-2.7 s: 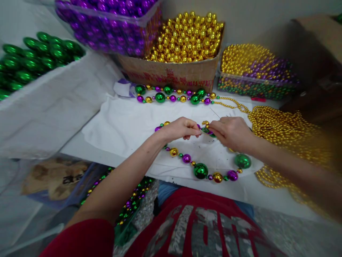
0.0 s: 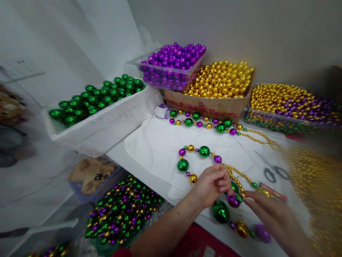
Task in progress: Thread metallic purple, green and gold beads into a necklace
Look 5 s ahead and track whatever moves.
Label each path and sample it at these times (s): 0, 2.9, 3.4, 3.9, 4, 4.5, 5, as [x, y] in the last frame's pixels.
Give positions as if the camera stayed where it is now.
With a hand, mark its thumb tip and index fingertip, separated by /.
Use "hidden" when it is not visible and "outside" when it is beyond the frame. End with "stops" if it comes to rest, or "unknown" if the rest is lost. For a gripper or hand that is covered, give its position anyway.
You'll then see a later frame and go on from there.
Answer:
purple, green and gold bead necklace: [220, 193] [241, 201] [232, 167] [241, 188] [240, 193] [237, 195] [220, 184]

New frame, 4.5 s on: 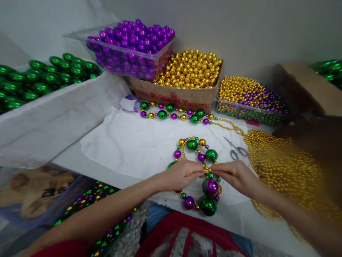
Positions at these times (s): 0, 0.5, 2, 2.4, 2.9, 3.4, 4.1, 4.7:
purple, green and gold bead necklace: [206, 178] [190, 171] [200, 168] [203, 173] [200, 171] [204, 169] [211, 168] [184, 149]
left hand: [203, 173]/[203, 180] [171, 178]/[167, 187] [184, 188]/[201, 187] [191, 180]/[193, 187] [194, 184]/[211, 182] [203, 189]/[217, 189] [224, 115]/[226, 128] unknown
right hand: [216, 173]/[207, 174] [184, 181]/[180, 182] [199, 193]/[210, 182] [208, 184]/[212, 187] [205, 188]/[198, 190] [218, 189]/[220, 187] [246, 112]/[250, 120] unknown

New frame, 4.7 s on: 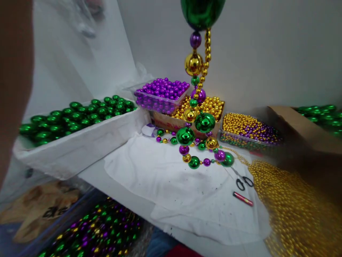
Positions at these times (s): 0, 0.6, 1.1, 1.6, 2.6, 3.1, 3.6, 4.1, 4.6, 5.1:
purple, green and gold bead necklace: [202, 163] [187, 150] [195, 172] [181, 126] [206, 149] [209, 156] [215, 156] [246, 105] [220, 91] [219, 100]

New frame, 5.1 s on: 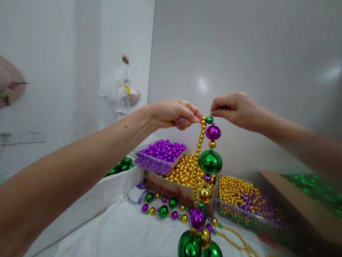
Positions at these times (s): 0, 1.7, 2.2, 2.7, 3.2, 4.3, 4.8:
purple, green and gold bead necklace: [204, 193] [222, 236] outside outside outside outside outside
left hand: [204, 123]/[202, 122] [217, 179]/[222, 181] outside outside outside outside outside
right hand: [212, 114]/[215, 118] [228, 173]/[230, 177] outside outside outside outside outside

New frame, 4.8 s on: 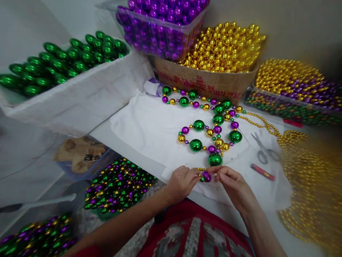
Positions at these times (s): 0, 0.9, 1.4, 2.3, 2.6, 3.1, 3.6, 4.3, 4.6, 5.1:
purple, green and gold bead necklace: [214, 139] [212, 141] [215, 141] [220, 138] [222, 138] [221, 135] [220, 135] [224, 134] stops
left hand: [199, 179]/[201, 176] [187, 186]/[188, 191] [198, 161]/[195, 167] [230, 161]/[225, 167] [233, 162]/[229, 168] [232, 162]/[229, 169] [233, 163]/[232, 163] [238, 174]/[242, 178] [245, 168]/[238, 173] [242, 163]/[238, 168]
right hand: [219, 174]/[217, 181] [214, 166]/[213, 173] [224, 165]/[226, 173] [243, 168]/[246, 158] [247, 187]/[254, 186] [228, 168]/[229, 171] [233, 171]/[228, 171] [248, 177]/[245, 182] [244, 177]/[242, 180] [234, 180]/[229, 179]

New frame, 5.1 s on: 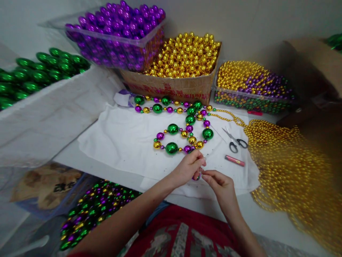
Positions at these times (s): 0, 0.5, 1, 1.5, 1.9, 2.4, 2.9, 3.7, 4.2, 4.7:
left hand: [207, 159]/[205, 165] [206, 158]/[206, 165] [209, 162]/[204, 167] [206, 162]/[204, 163] [205, 162]/[205, 160] [208, 165]/[207, 162] [208, 164]/[208, 162] [216, 186]/[215, 177] [213, 174]/[213, 178] [219, 182]/[217, 172]
right hand: [204, 176]/[200, 177] [206, 175]/[208, 180] [209, 175]/[213, 181] [209, 176]/[212, 181] [208, 178]/[205, 177] [208, 178]/[205, 181] [209, 181]/[203, 177] [216, 179]/[214, 181] [216, 179]/[216, 182] [218, 178]/[217, 180]

